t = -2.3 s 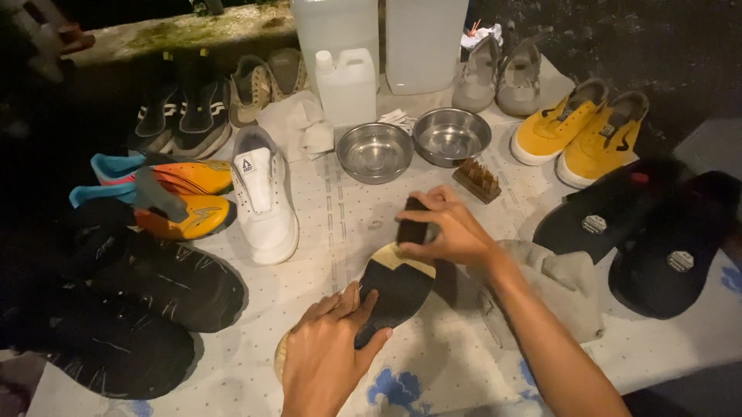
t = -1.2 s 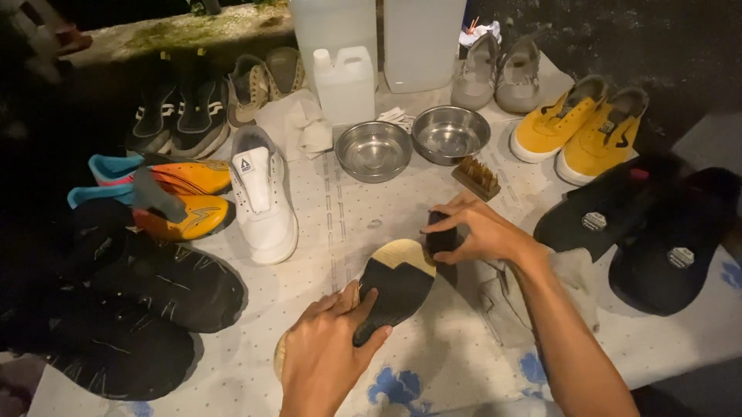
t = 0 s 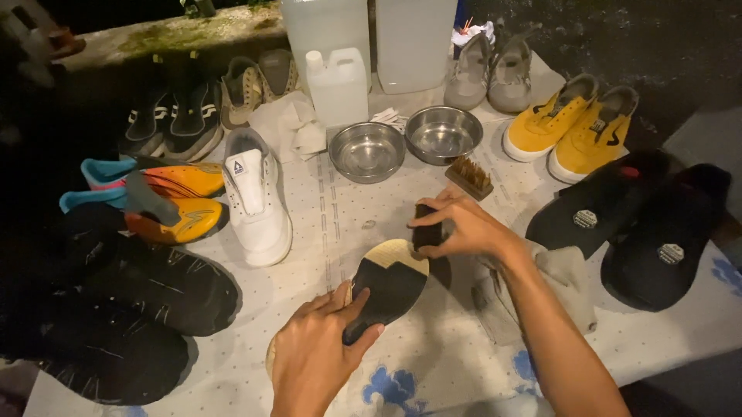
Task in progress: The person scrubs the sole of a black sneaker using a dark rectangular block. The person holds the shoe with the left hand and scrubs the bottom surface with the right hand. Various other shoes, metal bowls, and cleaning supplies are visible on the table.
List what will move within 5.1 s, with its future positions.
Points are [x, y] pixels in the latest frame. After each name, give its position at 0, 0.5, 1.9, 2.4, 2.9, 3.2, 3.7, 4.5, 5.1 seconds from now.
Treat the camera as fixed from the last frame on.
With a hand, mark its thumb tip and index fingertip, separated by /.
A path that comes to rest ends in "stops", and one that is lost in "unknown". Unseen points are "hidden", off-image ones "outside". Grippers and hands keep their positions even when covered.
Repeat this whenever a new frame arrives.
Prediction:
dark rectangular scrubbing block: [427, 227] [426, 225] [397, 233] [387, 239] [385, 248] [386, 245] [406, 236] [414, 228] [410, 246]
right hand: [426, 257]/[410, 224] [421, 253]/[413, 218] [394, 264]/[380, 232] [371, 262]/[371, 231] [368, 274]/[368, 240] [369, 269]/[372, 236] [390, 249]/[401, 222] [400, 249]/[409, 219] [406, 275]/[392, 238]

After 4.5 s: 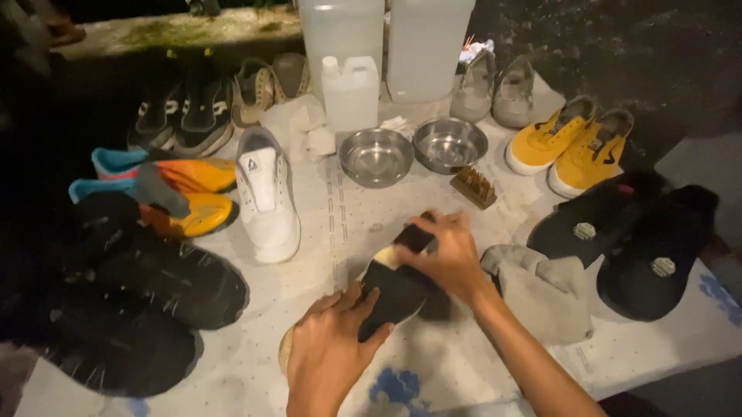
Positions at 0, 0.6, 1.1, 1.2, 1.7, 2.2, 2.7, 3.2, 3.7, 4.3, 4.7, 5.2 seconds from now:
dark rectangular scrubbing block: [415, 234] [411, 251] [402, 247] [407, 239] [420, 233] [425, 236] [426, 239] [432, 250] [438, 252] stops
right hand: [401, 253]/[411, 225] [406, 279]/[394, 242] [400, 280]/[384, 243] [398, 266]/[390, 232] [404, 261]/[406, 224] [416, 263]/[413, 231] [418, 267]/[410, 236] [431, 279]/[413, 240] [441, 282]/[417, 247] [441, 278]/[419, 240] [447, 282]/[421, 249] [439, 277]/[420, 243]

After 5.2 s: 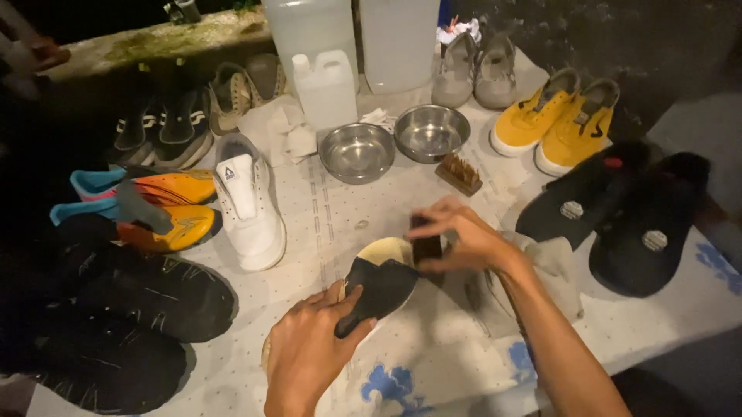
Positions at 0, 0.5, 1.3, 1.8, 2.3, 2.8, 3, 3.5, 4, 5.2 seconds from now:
dark rectangular scrubbing block: [425, 240] [426, 233] [424, 243] [424, 236] [426, 236] [426, 229] [432, 220] [422, 242] [416, 233] [383, 243]
left hand: [368, 324]/[356, 298] [364, 324]/[351, 297] [356, 317]/[344, 294] [356, 312]/[343, 289] [358, 312]/[345, 290] [359, 312]/[345, 289] [358, 313]/[344, 290] [359, 317]/[347, 293] [368, 326]/[354, 295] [381, 330]/[360, 298]
right hand: [428, 269]/[406, 237] [428, 266]/[411, 232] [421, 272]/[410, 237] [417, 262]/[410, 228] [421, 262]/[412, 227] [419, 256]/[411, 222] [430, 250]/[421, 210] [421, 269]/[406, 236] [402, 263]/[403, 227] [368, 266]/[369, 234]

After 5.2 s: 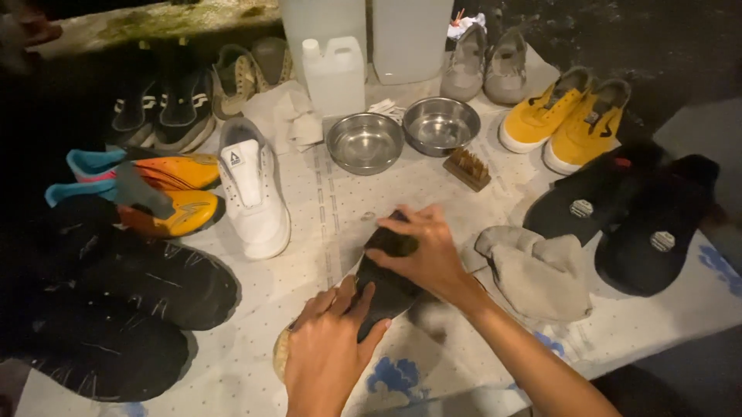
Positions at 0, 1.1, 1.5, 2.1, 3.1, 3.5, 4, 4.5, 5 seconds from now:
dark rectangular scrubbing block: [390, 235] [407, 231] [414, 228] [398, 238] [418, 242] [419, 240] [418, 239] [419, 238] [425, 237]
right hand: [373, 257]/[376, 225] [390, 248]/[399, 219] [396, 241]/[407, 222] [380, 255]/[387, 227] [405, 263]/[406, 230] [399, 259]/[407, 233] [402, 260]/[410, 230] [407, 263]/[405, 227] [415, 260]/[412, 225]

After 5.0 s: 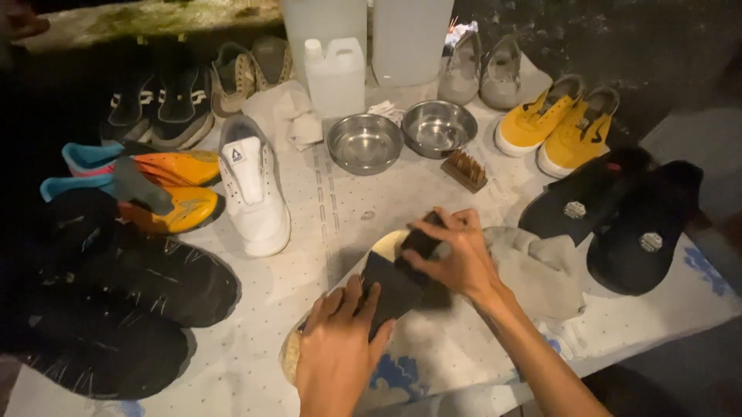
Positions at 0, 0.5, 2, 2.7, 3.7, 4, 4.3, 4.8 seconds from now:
dark rectangular scrubbing block: [422, 237] [428, 236] [427, 229] [429, 231] [435, 237] [423, 226] [418, 219] [421, 220]
right hand: [412, 260]/[409, 226] [427, 265]/[412, 227] [423, 261]/[411, 225] [426, 264]/[413, 227] [434, 267]/[415, 234] [415, 254]/[407, 222] stops

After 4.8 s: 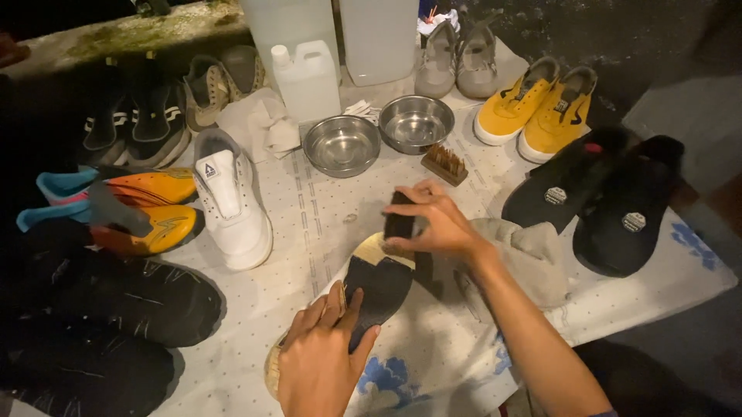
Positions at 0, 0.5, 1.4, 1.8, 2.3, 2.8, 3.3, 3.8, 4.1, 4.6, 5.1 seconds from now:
dark rectangular scrubbing block: [400, 217] [398, 212] [414, 224] [421, 236] [411, 235] [415, 235] [399, 233] [373, 224] [389, 225] [365, 241] [393, 223]
right hand: [396, 246]/[386, 210] [392, 241]/[385, 205] [415, 252]/[400, 218] [428, 264]/[403, 235] [413, 263]/[393, 231] [419, 265]/[397, 234] [404, 260]/[384, 232] [369, 247]/[360, 220] [372, 240]/[385, 216] [348, 256]/[359, 233] [375, 229]/[394, 228]

